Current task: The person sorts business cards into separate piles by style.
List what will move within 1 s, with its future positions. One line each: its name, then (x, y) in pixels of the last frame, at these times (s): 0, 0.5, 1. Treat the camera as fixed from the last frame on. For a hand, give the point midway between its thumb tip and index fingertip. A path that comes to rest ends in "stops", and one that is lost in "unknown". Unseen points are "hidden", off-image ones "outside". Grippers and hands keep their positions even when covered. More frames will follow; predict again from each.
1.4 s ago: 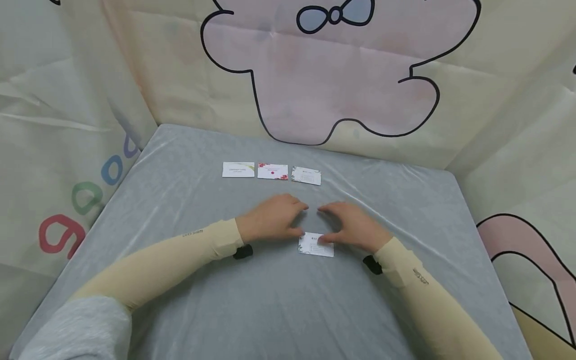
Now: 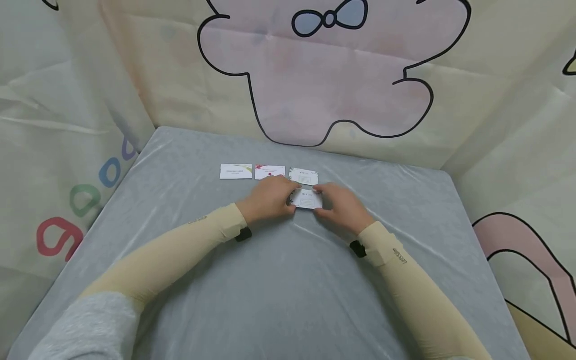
white business card with gray patterned edge: (307, 199) (302, 177) (304, 177)
left hand: (301, 198) (297, 173) (298, 173)
right hand: (319, 200) (315, 174) (315, 175)

